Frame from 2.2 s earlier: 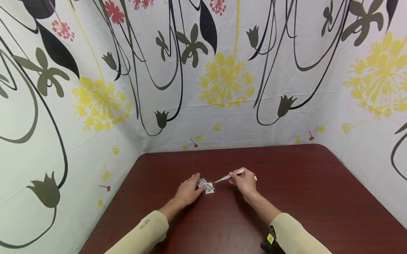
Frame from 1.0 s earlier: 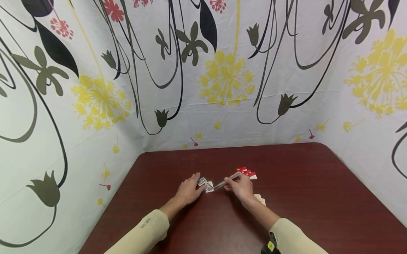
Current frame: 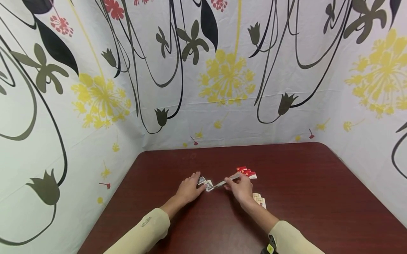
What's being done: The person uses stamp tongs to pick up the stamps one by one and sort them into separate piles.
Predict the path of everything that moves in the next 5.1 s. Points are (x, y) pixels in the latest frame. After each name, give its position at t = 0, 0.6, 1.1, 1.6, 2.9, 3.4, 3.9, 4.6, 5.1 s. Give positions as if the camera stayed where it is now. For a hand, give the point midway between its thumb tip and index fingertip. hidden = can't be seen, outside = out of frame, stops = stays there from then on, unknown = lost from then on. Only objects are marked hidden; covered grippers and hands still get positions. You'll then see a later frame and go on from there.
metal stamp tongs: (227, 181) (228, 177) (225, 176) (225, 177) (226, 176) (228, 174) (235, 172) (263, 175) (280, 187)
cream portrait stamp: (209, 186) (209, 187) (209, 187) (209, 187) (209, 186) (210, 185) (217, 182) (240, 183) (256, 192)
right hand: (230, 180) (232, 175) (231, 174) (230, 174) (231, 174) (234, 172) (240, 170) (269, 173) (286, 185)

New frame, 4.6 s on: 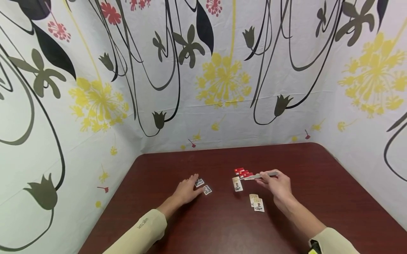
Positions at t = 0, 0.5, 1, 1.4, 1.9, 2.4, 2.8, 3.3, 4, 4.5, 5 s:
metal stamp tongs: (259, 176) (277, 186) (287, 196) (289, 197) (292, 198) (292, 200) (284, 200) (278, 202) (285, 197) (290, 199) (290, 199)
cream portrait stamp: (237, 184) (253, 193) (263, 203) (265, 206) stops
right hand: (265, 173) (283, 185) (292, 194) (294, 196) (296, 195) (296, 197) (288, 198) (281, 199) (290, 194) (295, 196) (294, 197)

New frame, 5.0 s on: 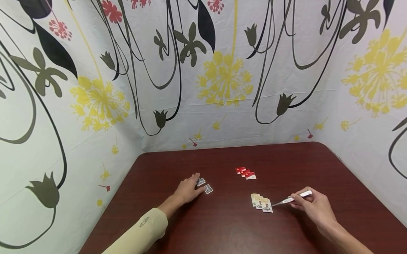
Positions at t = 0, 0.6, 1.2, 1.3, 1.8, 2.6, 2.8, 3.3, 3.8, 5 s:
metal stamp tongs: (292, 199) (296, 191) (281, 177) (275, 175) (245, 172) (226, 173) (224, 174) (222, 176) (222, 177) (224, 180)
right hand: (296, 197) (301, 188) (287, 173) (281, 172) (252, 168) (232, 170) (230, 171) (228, 172) (228, 173) (229, 177)

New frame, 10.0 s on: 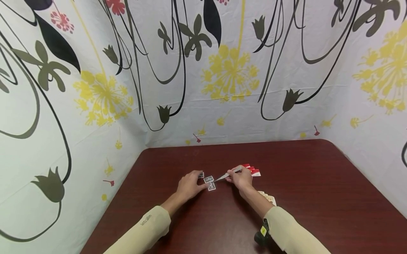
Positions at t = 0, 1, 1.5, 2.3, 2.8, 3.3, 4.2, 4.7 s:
metal stamp tongs: (228, 175) (232, 176) (233, 176) (229, 172) (220, 180) (217, 185) (221, 185) (233, 175)
small gray stamp: (211, 186) (214, 188) (215, 186) (210, 183) (201, 191) (199, 196) stops
right hand: (233, 172) (237, 173) (239, 172) (235, 168) (227, 176) (223, 182) (227, 181) (239, 171)

